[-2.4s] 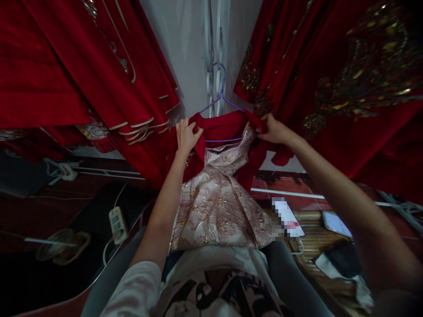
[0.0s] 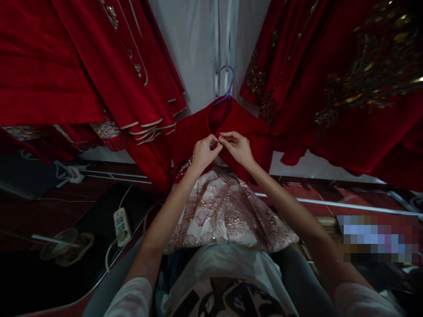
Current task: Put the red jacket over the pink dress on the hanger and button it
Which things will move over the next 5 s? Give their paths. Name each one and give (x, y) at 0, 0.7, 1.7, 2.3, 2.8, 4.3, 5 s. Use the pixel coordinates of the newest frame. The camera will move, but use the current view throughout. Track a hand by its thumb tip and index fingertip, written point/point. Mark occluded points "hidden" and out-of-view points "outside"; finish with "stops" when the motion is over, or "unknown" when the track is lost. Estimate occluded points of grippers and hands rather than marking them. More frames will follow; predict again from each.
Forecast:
small red jacket with flower buttons: (219, 132) (221, 128) (220, 139) (224, 141) (220, 140) (219, 142) (219, 139)
left hand: (221, 144)/(220, 144) (227, 145)/(226, 145) (222, 151)/(223, 150) (234, 163)/(230, 158) (213, 153)/(208, 152) (203, 156)/(197, 151) (197, 147)/(198, 147)
right hand: (221, 139)/(220, 135) (225, 140)/(226, 136) (226, 159)/(228, 152) (239, 158)/(239, 157) (226, 157)/(224, 155) (227, 160)/(224, 156) (204, 149)/(202, 147)

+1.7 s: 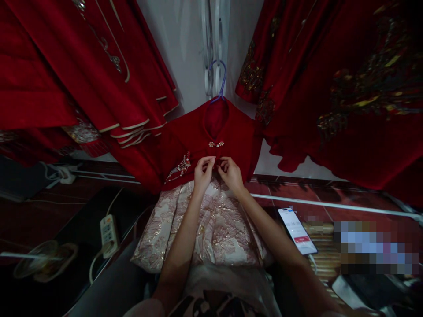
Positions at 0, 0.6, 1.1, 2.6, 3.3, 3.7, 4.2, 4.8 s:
left hand: (212, 159)/(214, 158) (225, 173)/(222, 167) (201, 163)/(197, 160) (193, 162)/(186, 157) (185, 154)/(187, 154) (192, 159)/(190, 155) (190, 163)/(187, 159) (205, 174)/(203, 177)
right hand: (218, 167)/(220, 159) (231, 169)/(232, 167) (215, 169)/(213, 165) (216, 172)/(214, 166) (193, 157)/(191, 154) (194, 156)/(193, 153) (202, 167)/(196, 160) (222, 192)/(216, 178)

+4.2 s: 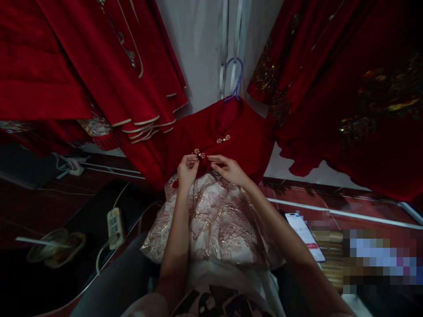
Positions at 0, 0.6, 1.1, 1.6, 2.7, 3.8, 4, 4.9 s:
left hand: (199, 162)/(197, 157) (214, 173)/(212, 177) (225, 170)/(218, 160) (236, 174)/(227, 162) (212, 181)/(200, 162) (195, 176)/(190, 170) (181, 167)/(182, 160) (220, 184)/(219, 175)
right hand: (213, 166)/(207, 159) (232, 193)/(226, 179) (233, 180)/(243, 158) (246, 169)/(256, 149) (236, 186)/(237, 180) (234, 187)/(229, 181) (234, 185)/(229, 176) (235, 186)/(226, 184)

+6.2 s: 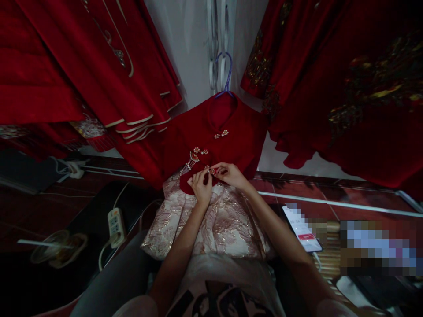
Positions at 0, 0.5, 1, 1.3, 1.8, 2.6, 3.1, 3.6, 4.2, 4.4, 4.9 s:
left hand: (209, 174)/(209, 169) (208, 175)/(208, 169) (208, 175)/(209, 171) (209, 176)/(209, 172) (200, 175)/(199, 171) (210, 176)/(208, 173) (209, 176)/(208, 173) (210, 177)/(209, 174) (210, 176)/(208, 174) (204, 169)/(204, 167) (209, 178)/(210, 174)
right hand: (214, 175)/(210, 169) (212, 174)/(209, 165) (213, 170)/(210, 170) (214, 172)/(210, 172) (232, 152)/(232, 151) (214, 175)/(214, 171) (214, 174)/(214, 172) (215, 173)/(214, 171) (214, 173)/(214, 172) (218, 175)/(216, 173) (212, 177)/(214, 172)

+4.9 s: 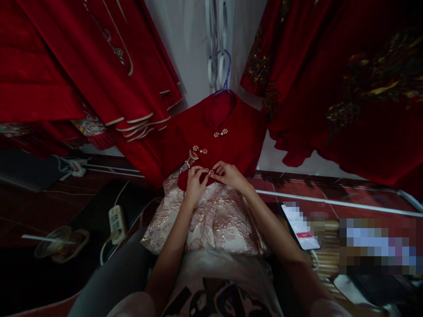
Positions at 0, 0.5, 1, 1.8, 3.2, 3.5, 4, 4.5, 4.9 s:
small red jacket with flower buttons: (215, 144) (215, 144) (215, 143) (218, 146) (214, 117) (214, 118) (219, 126) (224, 143) (224, 143)
pink brocade dress: (212, 213) (212, 213) (212, 213) (212, 213) (212, 213) (212, 213) (212, 193) (213, 194) (211, 201)
left hand: (208, 176)/(209, 173) (202, 162)/(202, 160) (200, 152)/(202, 151) (224, 135)/(221, 133) (168, 114)/(167, 109) (170, 116)/(172, 119) (179, 109)/(178, 113) (171, 111)/(173, 115) (186, 149)/(186, 152)
right hand: (211, 176)/(213, 171) (218, 177)/(217, 174) (222, 179)/(220, 175) (226, 183)/(224, 179) (253, 109)/(258, 107) (257, 109)/(256, 113) (253, 110)/(251, 122) (264, 115)/(262, 118) (256, 153)/(258, 157)

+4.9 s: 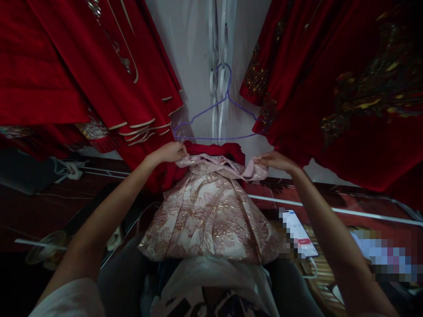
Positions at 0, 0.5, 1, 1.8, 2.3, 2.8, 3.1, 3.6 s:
left hand: (187, 153)/(186, 156) (220, 157)/(219, 158) (212, 156)/(213, 156) (217, 155)/(216, 156) (215, 153)/(214, 155) (220, 149)/(219, 151) (176, 124)/(177, 126) (167, 126)/(169, 128)
right hand: (255, 159)/(256, 163) (259, 136)/(255, 137) (277, 138)/(275, 143) (265, 129)/(263, 133) (261, 130)/(257, 137) unknown

